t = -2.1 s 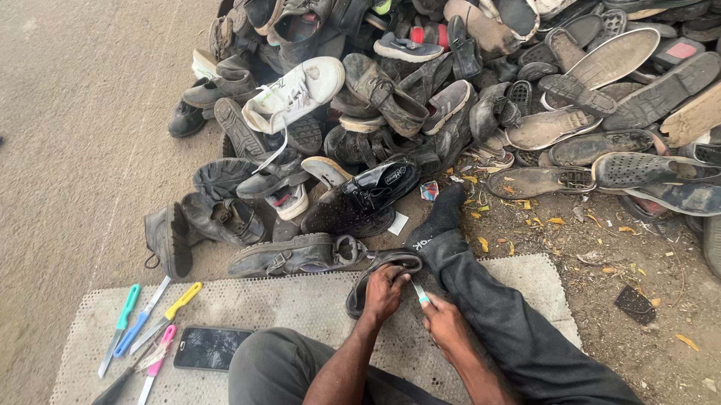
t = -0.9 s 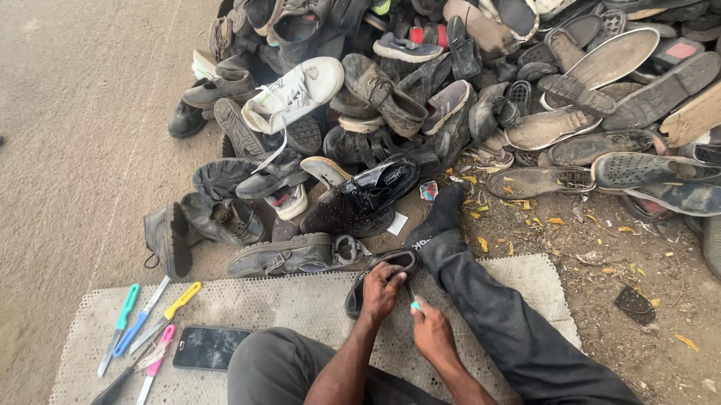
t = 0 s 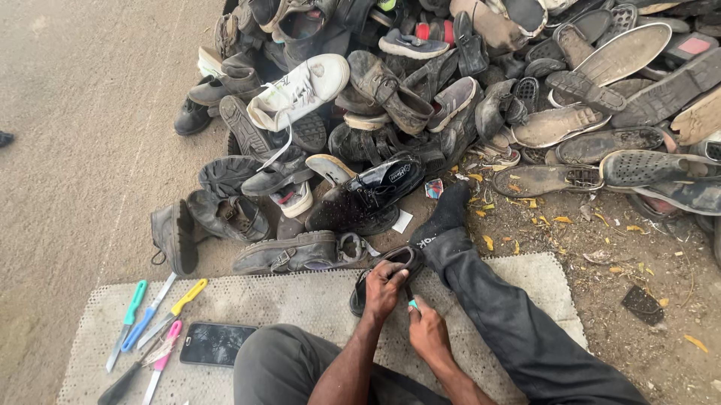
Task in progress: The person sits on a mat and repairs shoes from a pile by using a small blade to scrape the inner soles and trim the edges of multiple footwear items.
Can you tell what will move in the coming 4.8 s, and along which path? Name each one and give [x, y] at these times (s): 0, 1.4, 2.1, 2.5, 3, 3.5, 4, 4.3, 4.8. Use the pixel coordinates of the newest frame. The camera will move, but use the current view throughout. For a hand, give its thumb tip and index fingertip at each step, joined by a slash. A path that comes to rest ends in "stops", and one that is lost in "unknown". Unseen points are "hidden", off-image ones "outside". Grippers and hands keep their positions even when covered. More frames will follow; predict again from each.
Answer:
teal-handled knife: [410, 299] [415, 314] [413, 333] [396, 346] [394, 352] [422, 314] [398, 296] [401, 328] [406, 343]
dark gray worn shoe (upper): [383, 277] [388, 266] [394, 273] [393, 270] [392, 271] [373, 264] [383, 271] [379, 269] [369, 271]
left hand: [405, 273]/[403, 268] [399, 302]/[395, 293] [403, 297]/[397, 292] [401, 294]/[395, 288] [399, 285]/[396, 288] [385, 292]/[374, 288] [380, 300]/[379, 297] [380, 292]/[373, 297] [375, 293]/[370, 299]
right hand: [411, 306]/[415, 295] [416, 320]/[414, 313] [414, 342]/[407, 337] [396, 353]/[394, 359] [389, 357]/[385, 361] [429, 330]/[429, 310] [404, 313]/[401, 294] [407, 339]/[398, 317] [412, 345]/[404, 327]

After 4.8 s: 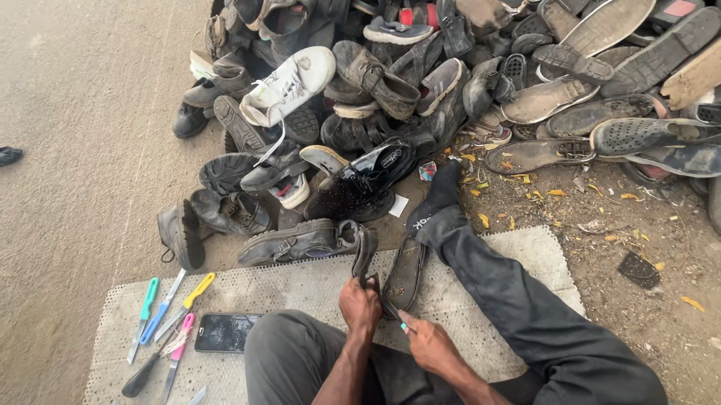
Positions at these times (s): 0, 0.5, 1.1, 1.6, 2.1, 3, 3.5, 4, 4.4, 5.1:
teal-handled knife: [402, 325] [391, 325] [390, 325] [387, 321] [380, 314] [393, 334] [417, 314] [401, 323] [419, 310] [415, 296]
dark gray worn shoe (upper): [364, 259] [346, 267] [350, 262] [335, 271] [332, 270] [326, 246] [370, 259] [371, 265] [359, 245] hidden
dark treaded shoe sole: [403, 278] [401, 277] [403, 276] [403, 271] [400, 270] [388, 281] [393, 275] [394, 281] stops
left hand: [370, 279]/[366, 285] [355, 281]/[354, 292] [363, 276]/[363, 287] [344, 280]/[348, 291] [348, 274]/[352, 281] [352, 265]/[348, 274] [383, 281]/[374, 272] [390, 283]/[378, 275] [360, 271]/[358, 268] [450, 290]/[441, 280]
right hand: [407, 327]/[400, 311] [396, 329]/[392, 312] [396, 334]/[390, 313] [389, 328]/[385, 307] [383, 320]/[381, 301] [397, 341]/[388, 325] [424, 328]/[422, 310] [406, 326]/[402, 314] [422, 314]/[417, 298] [413, 309]/[419, 300]

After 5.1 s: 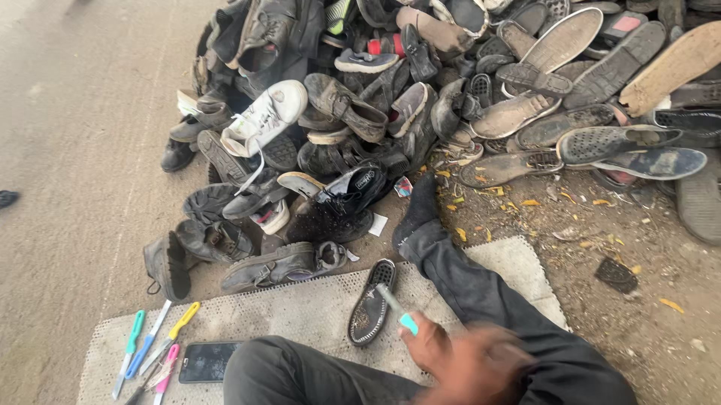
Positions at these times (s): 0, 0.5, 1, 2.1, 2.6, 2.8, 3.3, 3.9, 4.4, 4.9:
teal-handled knife: [402, 316] [422, 301] [464, 303] [401, 333] stops
dark treaded shoe sole: [372, 301] [398, 304] [429, 329] hidden [579, 73] stops
glossy black dress shoe: [339, 204] [339, 204] [339, 204] [339, 204] [361, 195] [330, 216] [352, 292] [376, 320] [382, 316] [380, 309]
left hand: [433, 308]/[424, 298] [382, 311]/[384, 313] [343, 277]/[342, 281] [277, 263]/[276, 259] [294, 250]/[295, 248] [292, 239]/[282, 227] [342, 297]/[342, 281] [382, 356]/[386, 353] [375, 343]/[378, 333] [365, 320]/[371, 322]
right hand: [400, 329]/[407, 320] [406, 315]/[417, 312] [451, 329]/[455, 324] [374, 298]/[383, 279] [316, 215]/[313, 212] [349, 216]/[334, 204] [359, 301]/[358, 271] [397, 349]/[396, 352] [404, 340]/[388, 336] [386, 327]/[375, 324]

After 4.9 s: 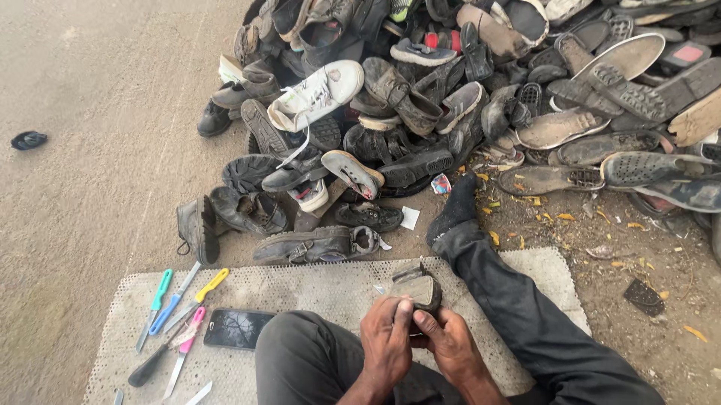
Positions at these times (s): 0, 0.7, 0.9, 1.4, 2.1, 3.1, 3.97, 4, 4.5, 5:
glossy black dress shoe: [416, 295] [415, 283] [413, 280] [407, 276] [406, 275] [408, 259] [382, 251] [384, 252] [390, 274] [383, 261]
black sole with white patch: hidden hidden hidden hidden hidden hidden [330, 212] [333, 213] [355, 230] [336, 205]
dusty gray loafer: [303, 246] [303, 246] [303, 246] [303, 246] [303, 246] [303, 246] [303, 246] [303, 246] [303, 246] [286, 241]
left hand: [406, 303]/[409, 306] [403, 280]/[408, 287] [398, 276]/[404, 288] [392, 272]/[396, 266] [373, 253]/[375, 276] [397, 200]/[383, 218] [327, 199]/[327, 206] [331, 205]/[333, 211] [355, 214]/[350, 225] [329, 182]/[323, 197]
right hand: [422, 312]/[405, 308] [419, 284]/[404, 308] [416, 280]/[407, 304] [406, 270]/[397, 294] [393, 276]/[388, 289] [389, 250]/[387, 284] [363, 257]/[365, 280] [363, 260]/[365, 282] [366, 269]/[361, 277] [344, 248]/[354, 262]

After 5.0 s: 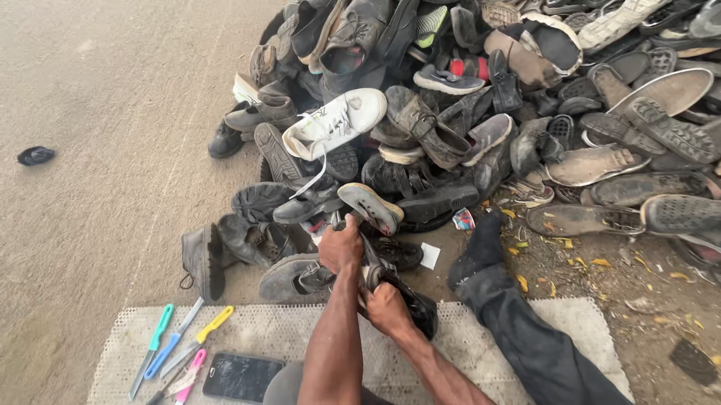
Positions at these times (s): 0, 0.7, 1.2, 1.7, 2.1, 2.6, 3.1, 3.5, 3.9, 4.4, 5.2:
glossy black dress shoe: [403, 301] [399, 303] [404, 357] [434, 325] [449, 318] [432, 305] [390, 326] [381, 323] [385, 350] [390, 360] hidden
black sole with white patch: [355, 239] [363, 239] [369, 260] [371, 249] [415, 253] [395, 243] [361, 220] [360, 225] [357, 228] [358, 228] [392, 292]
left hand: [348, 213]/[341, 228] [351, 210]/[345, 227] [346, 205]/[338, 216] [369, 256]/[364, 253] [416, 280]/[415, 280] [394, 258]/[399, 260] [345, 223]/[342, 237] [344, 220]/[341, 238] [340, 223]/[337, 240] [341, 221]/[340, 235] [368, 270]/[373, 287]
right hand: [361, 286]/[371, 301] [375, 315]/[386, 327] [415, 386]/[433, 364] [445, 345]/[457, 334] [413, 341]/[451, 293] [437, 320]/[444, 277] [371, 306]/[383, 285] [376, 333]/[383, 307] [385, 391]/[397, 342] [400, 391]/[405, 347] [549, 352]/[557, 321]

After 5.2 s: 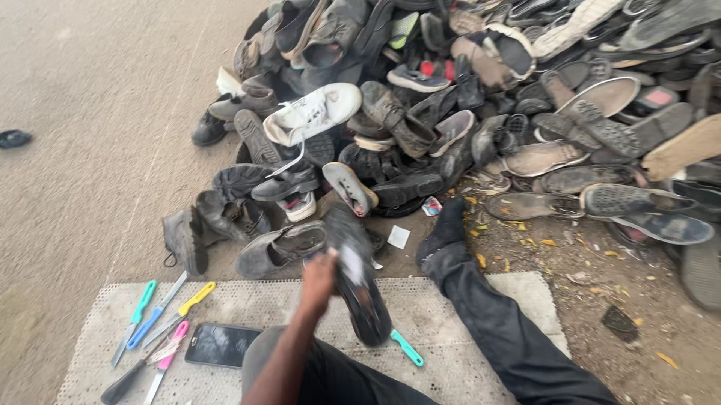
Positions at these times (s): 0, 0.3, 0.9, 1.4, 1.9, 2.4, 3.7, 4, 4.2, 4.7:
teal-handled knife: [398, 339] [398, 339] [398, 339] [402, 345] [422, 323] [400, 322] [380, 310] [385, 323] [380, 313] [381, 319]
black sole with white patch: [357, 273] [431, 354] [533, 241] [627, 137] stops
small purple sneaker: [325, 262] [325, 262] [323, 259] [366, 279] [374, 273] [378, 277] stops
left hand: [335, 252]/[339, 268] [414, 338]/[416, 357] [354, 274]/[341, 263] [358, 297]/[362, 295] [365, 303]/[365, 301] [363, 295]/[365, 297] [366, 314]/[368, 312] [365, 305]/[366, 305] [366, 306]/[367, 306] [370, 304]/[371, 303]
right hand: [484, 305]/[492, 282] [445, 329]/[435, 325] [457, 323]/[463, 314] [412, 370]/[418, 359] [432, 347]/[426, 333] [405, 336]/[406, 324] [385, 329]/[389, 321] [391, 342]/[394, 328] [384, 327]/[387, 326] [384, 328]/[388, 328]

